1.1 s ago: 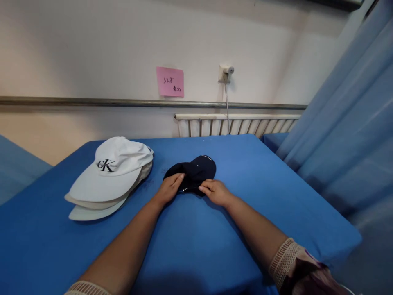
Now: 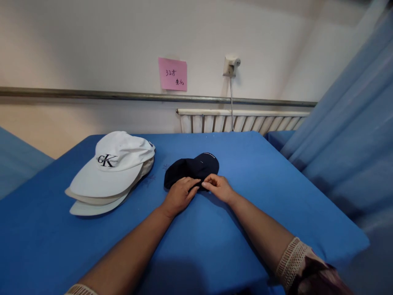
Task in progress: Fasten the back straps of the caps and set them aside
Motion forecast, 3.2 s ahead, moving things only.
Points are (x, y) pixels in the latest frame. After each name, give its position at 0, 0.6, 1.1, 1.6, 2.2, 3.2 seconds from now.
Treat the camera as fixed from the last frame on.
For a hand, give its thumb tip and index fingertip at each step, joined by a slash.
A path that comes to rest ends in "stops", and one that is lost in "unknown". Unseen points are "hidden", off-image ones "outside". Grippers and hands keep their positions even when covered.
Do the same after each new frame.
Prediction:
left hand: (199, 189)/(203, 183) (198, 188)/(198, 190) (197, 188)/(199, 189) (196, 187)/(197, 187) (198, 187)/(199, 185) (194, 189)/(197, 184)
right hand: (202, 185)/(204, 186) (201, 187)/(203, 188) (201, 188)/(203, 189) (201, 194)/(203, 196) (201, 196)/(200, 197) (202, 194)/(199, 196)

